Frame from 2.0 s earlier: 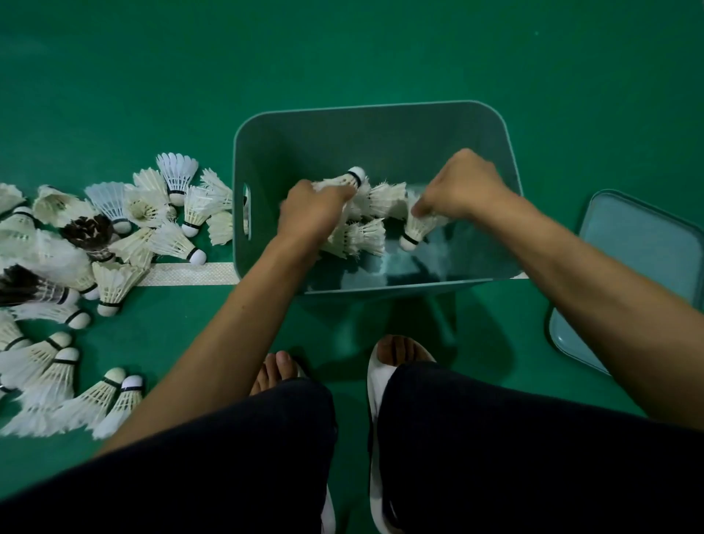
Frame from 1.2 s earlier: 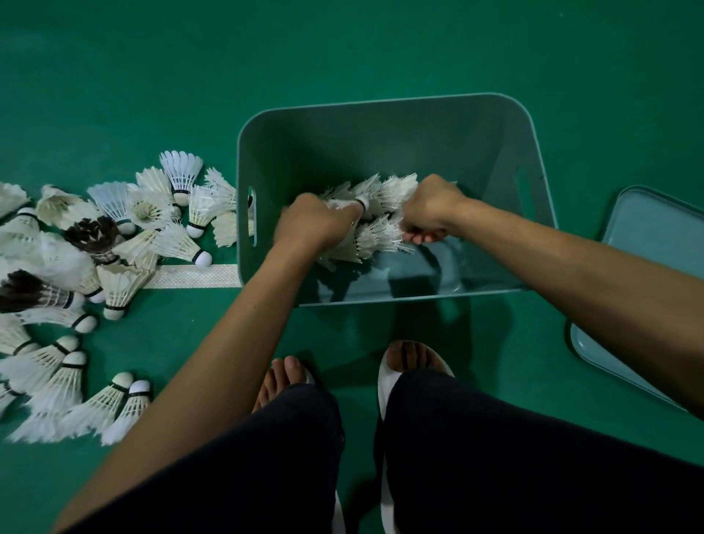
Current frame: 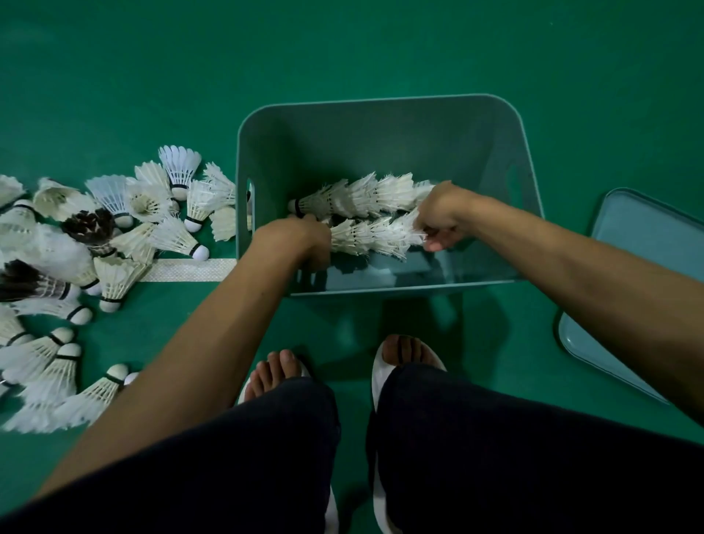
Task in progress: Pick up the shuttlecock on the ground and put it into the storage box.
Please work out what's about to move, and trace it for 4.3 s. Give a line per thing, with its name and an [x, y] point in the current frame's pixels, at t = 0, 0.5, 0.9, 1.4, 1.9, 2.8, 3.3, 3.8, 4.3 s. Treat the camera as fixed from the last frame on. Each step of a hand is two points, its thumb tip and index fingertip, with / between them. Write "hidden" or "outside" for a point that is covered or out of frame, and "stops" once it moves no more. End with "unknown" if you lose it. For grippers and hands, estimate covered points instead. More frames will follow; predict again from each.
white feather shuttlecock: [176, 238] [176, 238] [167, 238] [156, 238] [135, 207] [74, 197] [158, 64] [366, 229] [432, 229]
white feather shuttlecock: [200, 204] [200, 204] [200, 204] [200, 204] [191, 199] [139, 188] [210, 67] [356, 206] [354, 263]
cream feather shuttlecock: [224, 222] [224, 222] [217, 220] [208, 218] [211, 217] [154, 252] [297, 133] [453, 238] hidden
left hand: [305, 260]/[314, 243] [307, 233]/[327, 236] [212, 176]/[233, 171] [172, 230]/[181, 267] [164, 221]/[156, 231] [152, 214]/[124, 221] [224, 114]/[190, 120] [359, 263]/[352, 230] [333, 288]/[337, 274]
right hand: [418, 229]/[426, 231] [421, 204]/[434, 208] [275, 153]/[279, 167] [204, 284]/[199, 241] [224, 261]/[209, 226] [181, 273]/[173, 277] [295, 143]/[304, 139] [468, 213]/[466, 195] [448, 220]/[444, 223]

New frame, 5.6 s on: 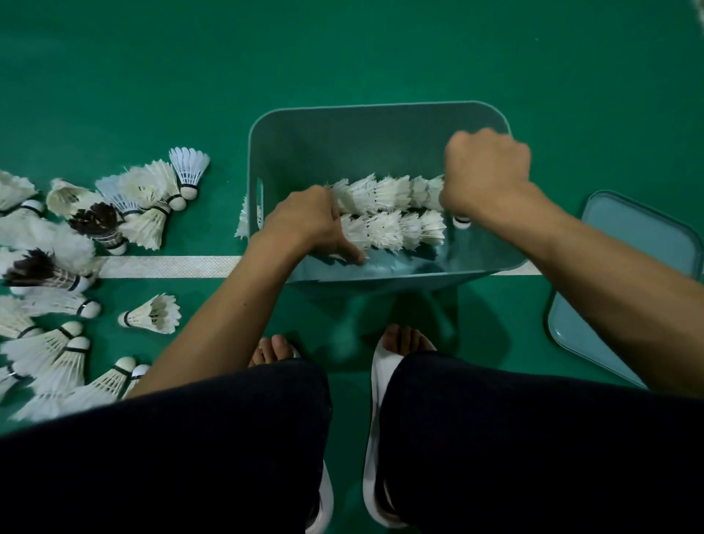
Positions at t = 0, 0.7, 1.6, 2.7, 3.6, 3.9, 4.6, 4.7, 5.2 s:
white feather shuttlecock: hidden [358, 267] [343, 268] hidden [328, 274] stops
cream feather shuttlecock: [461, 218] [437, 221] hidden [445, 232] [445, 232] [445, 232] [445, 232] [445, 232] hidden
white feather shuttlecock: [153, 315] [153, 315] [153, 315] [153, 315] [233, 251] [250, 280] [223, 296] [209, 304] [340, 205]
frayed white shuttlecock: hidden hidden hidden hidden [233, 178] [256, 184] [223, 194] [207, 193] [248, 80]
cream feather shuttlecock: [242, 220] [242, 220] [242, 220] [242, 220] [259, 183] [270, 191] [247, 205] [231, 204] [274, 111]
left hand: [368, 262]/[332, 252] [350, 280]/[335, 265] [329, 274]/[320, 247] [140, 247]/[152, 247] [255, 193]/[241, 193] [267, 204]/[265, 203] [265, 225]/[229, 230] [251, 222]/[223, 242] [305, 147]/[286, 141]
right hand: [464, 182]/[466, 160] [448, 213]/[441, 217] [343, 252]/[351, 245] [181, 203]/[199, 224] [240, 274]/[244, 272] [243, 314]/[240, 328] [247, 304]/[244, 295] [239, 314]/[238, 311] [346, 199]/[350, 201]

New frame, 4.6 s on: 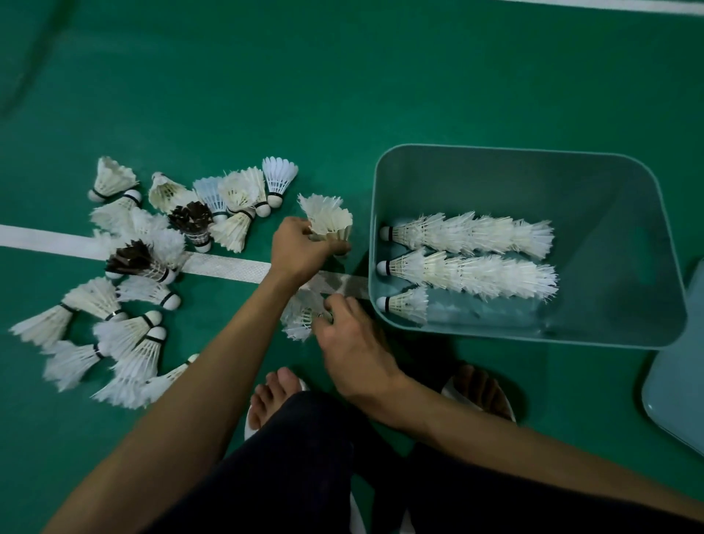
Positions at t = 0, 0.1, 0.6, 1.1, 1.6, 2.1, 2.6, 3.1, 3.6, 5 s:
white feather shuttlecock: [304, 314] [296, 323] [473, 252] [463, 300] [444, 307] [458, 315] hidden hidden hidden hidden
frayed white shuttlecock: [319, 211] [307, 210] [399, 114] [449, 161] [463, 155] [457, 214] [478, 246] [466, 239] [462, 242] [484, 309]
cream feather shuttlecock: [334, 224] [322, 221] [404, 143] [452, 203] [461, 203] [465, 244] [482, 293] [512, 308] [464, 303] [458, 309]
left hand: [352, 247]/[319, 248] [343, 244]/[311, 259] [441, 186]/[418, 176] [456, 228]/[426, 220] [469, 230]/[448, 214] [469, 285]/[435, 267] [489, 323]/[449, 310] [474, 305]/[460, 284] [425, 268]/[430, 258] [416, 306]/[422, 302]
right hand: [327, 326]/[322, 314] [324, 338]/[321, 333] [470, 243]/[472, 245] [465, 286]/[470, 291] [432, 298]/[438, 293] [493, 269]/[505, 276] [478, 278]/[507, 284] [511, 293]/[530, 299] [466, 302]/[472, 314] [493, 318]/[496, 323]

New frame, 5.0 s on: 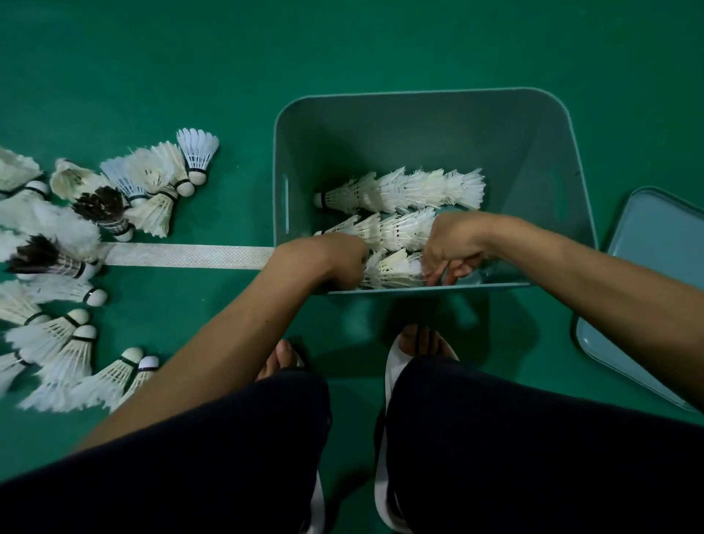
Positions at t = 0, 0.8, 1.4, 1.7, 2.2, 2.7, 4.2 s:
white feather shuttlecock: [142, 375] [142, 375] [129, 381] [147, 338] [157, 249] [239, 138] [430, 270]
green-banded white shuttlecock: [111, 379] [111, 379] [105, 373] [85, 372] [104, 316] [202, 201] [419, 188]
white feather shuttlecock: [70, 356] [65, 353] [61, 351] [61, 348] [64, 303] [151, 173] [374, 189]
tattered white shuttlecock: [49, 394] [49, 394] [50, 398] [85, 374] [144, 332] [226, 223] [175, 289]
left hand: [348, 270]/[359, 266] [75, 300]/[85, 294] [112, 379]/[101, 377] [92, 377]/[80, 369] [117, 301]/[108, 307] [203, 190]/[200, 206] [418, 168]/[407, 192]
right hand: [427, 273]/[431, 278] [111, 285]/[134, 300] [139, 402]/[124, 397] [182, 346]/[160, 329] [170, 259]/[178, 255] [258, 134]/[265, 136] [461, 187]/[461, 212]

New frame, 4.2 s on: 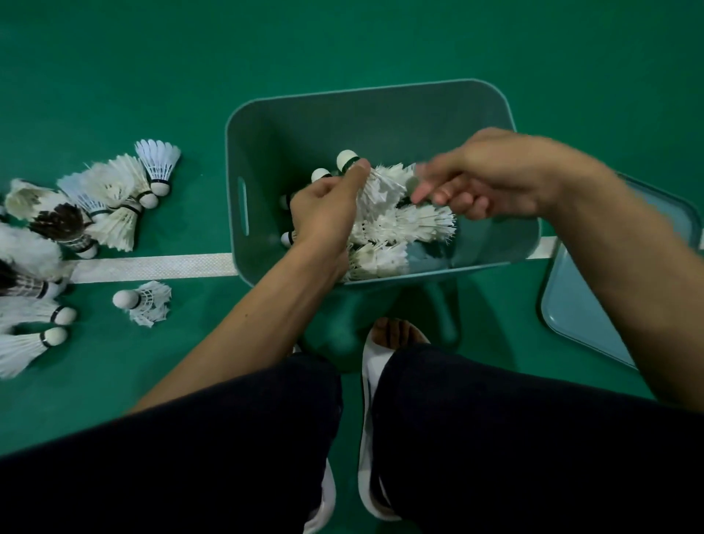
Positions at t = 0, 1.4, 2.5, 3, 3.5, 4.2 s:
green-banded white shuttlecock: [372, 182] [420, 253] [412, 258] [412, 258] hidden hidden
white feather shuttlecock: [328, 185] [372, 206] [451, 246] [441, 253] [443, 256] hidden
left hand: [369, 162]/[362, 187] [372, 212]/[373, 190] [368, 253]/[368, 252] [348, 265]/[355, 267] [317, 191]/[336, 191] [20, 330]/[31, 351]
right hand: [410, 177]/[414, 202] [432, 256]/[445, 259] [467, 227]/[465, 228] [458, 244]/[453, 246] [412, 215]/[429, 202] [152, 329]/[154, 292]

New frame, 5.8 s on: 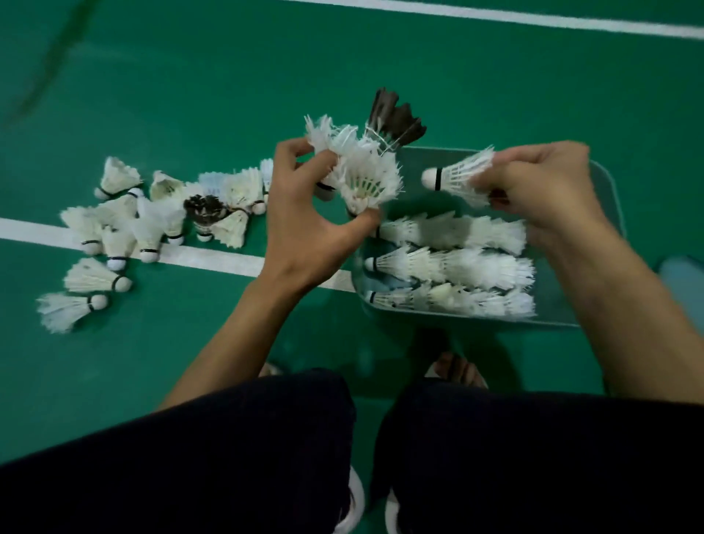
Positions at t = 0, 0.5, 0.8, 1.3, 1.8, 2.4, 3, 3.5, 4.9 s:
tattered white shuttlecock: [460, 178] [421, 203] [400, 207] [397, 208] [397, 208] [397, 208] [397, 208] [397, 208] hidden
white feather shuttlecock: [366, 179] [427, 288] [433, 291] [440, 287] [477, 284] [436, 283] [447, 250] [461, 225] [440, 206]
frayed white shuttlecock: [329, 149] [420, 256] [422, 260] [433, 252] [466, 240] [418, 247] [415, 221] [408, 224] [480, 203]
black feather shuttlecock: [391, 123] [410, 218] [398, 225] [413, 217] [412, 214] [411, 211] [426, 204] [426, 204] hidden
left hand: [375, 206]/[346, 185] [423, 297]/[409, 275] [429, 301]/[413, 280] [436, 297]/[421, 279] [466, 303]/[462, 279] [426, 297]/[410, 273] [454, 276]/[430, 267] [456, 271]/[427, 264] [422, 227]/[401, 191]
right hand: [469, 182]/[484, 169] [423, 213]/[428, 204] [404, 214]/[405, 207] [421, 219]/[427, 222] [443, 232]/[455, 226] [401, 187]/[415, 195] [441, 230]/[445, 229] [463, 225]/[472, 225] [482, 201]/[491, 211]

